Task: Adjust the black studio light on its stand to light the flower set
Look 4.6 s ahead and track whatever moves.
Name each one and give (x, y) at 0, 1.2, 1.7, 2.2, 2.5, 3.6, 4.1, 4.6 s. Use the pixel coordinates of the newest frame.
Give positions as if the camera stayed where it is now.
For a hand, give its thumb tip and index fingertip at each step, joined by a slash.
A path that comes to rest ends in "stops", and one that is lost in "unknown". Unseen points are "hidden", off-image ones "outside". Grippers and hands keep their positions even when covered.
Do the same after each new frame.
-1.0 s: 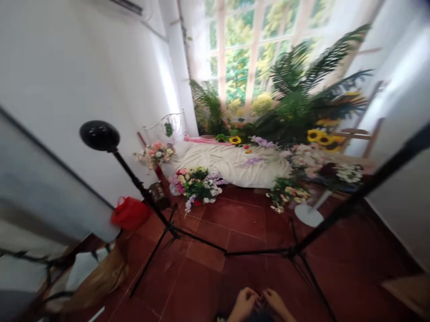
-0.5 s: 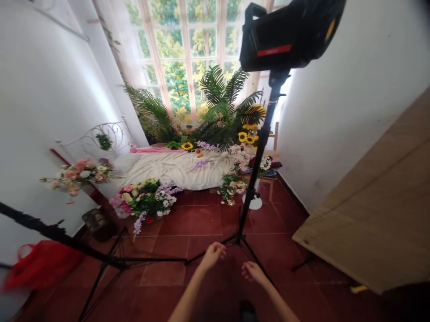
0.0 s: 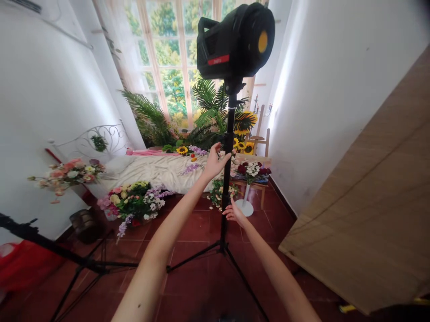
black LED studio light with red stripe on tripod stand: (229, 141) (229, 135) (228, 163) (228, 173) stops
left hand: (229, 156)/(222, 146) (239, 137)/(236, 143) (235, 164)/(232, 169) (234, 177)/(232, 180) stops
right hand: (232, 200)/(227, 209) (234, 196)/(236, 205) (234, 201)/(235, 202) (232, 199)/(236, 202) (230, 197)/(236, 199) (231, 197)/(234, 201) (233, 195)/(231, 205) (234, 194)/(235, 201)

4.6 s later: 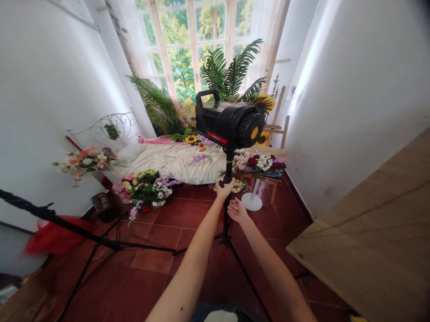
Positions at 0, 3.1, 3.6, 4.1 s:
black dome lamp on tripod stand: (44, 213) (44, 213) (43, 196) (50, 196)
left hand: (235, 179)/(233, 182) outside outside outside
right hand: (235, 196)/(235, 204) (49, 203)/(47, 208) (23, 208)/(32, 214) (17, 210)/(20, 211)

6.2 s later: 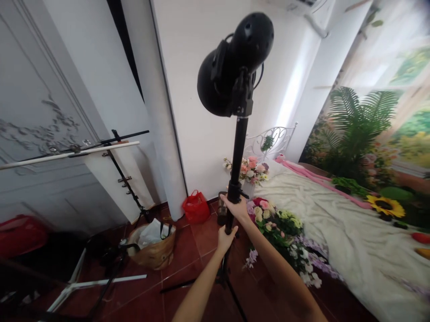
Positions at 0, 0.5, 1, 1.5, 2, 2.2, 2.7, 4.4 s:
black dome lamp on tripod stand: (234, 190) (236, 176) stops
right hand: (222, 196)/(226, 200) (222, 183)/(227, 188) (230, 211)/(229, 204) (239, 229)/(239, 229) (245, 231)/(243, 226) (242, 234)/(240, 230) (237, 228)/(236, 229) (237, 222)/(235, 228)

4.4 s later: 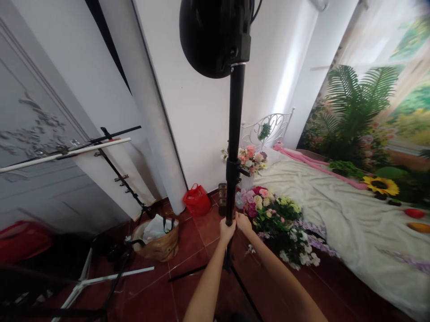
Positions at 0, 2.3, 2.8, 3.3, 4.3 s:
left hand: (236, 220)/(234, 223) (239, 245)/(235, 242) outside unknown

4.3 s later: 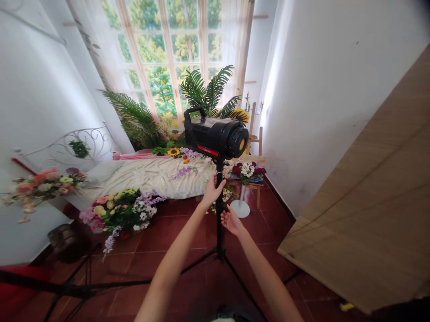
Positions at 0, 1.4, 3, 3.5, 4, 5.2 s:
black LED studio light with red stripe on tripod stand: (220, 175) (219, 170) (220, 167) (220, 182) (219, 176) (218, 145)
left hand: (225, 181)/(221, 175) (226, 171)/(226, 176) (227, 168)/(226, 176) (212, 193)/(211, 192) (226, 198)/(222, 193) (225, 193)/(223, 198)
right hand: (228, 206)/(224, 213) (225, 216)/(230, 218) (220, 212)/(224, 208) (210, 199)/(213, 200) (209, 186)/(215, 187) (229, 194)/(230, 195)

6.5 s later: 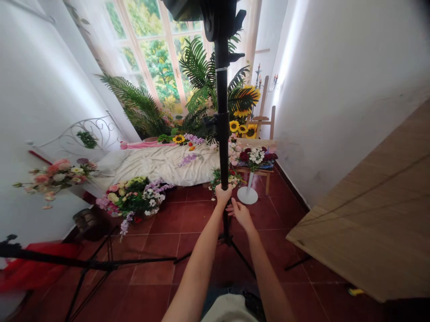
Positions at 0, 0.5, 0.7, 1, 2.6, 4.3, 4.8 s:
left hand: (231, 185)/(228, 190) (230, 185)/(229, 190) (230, 185)/(228, 190) (230, 185)/(228, 190) (231, 186)/(229, 190) outside outside
right hand: (233, 199)/(230, 206) (235, 202)/(234, 204) (231, 204)/(235, 197) unknown

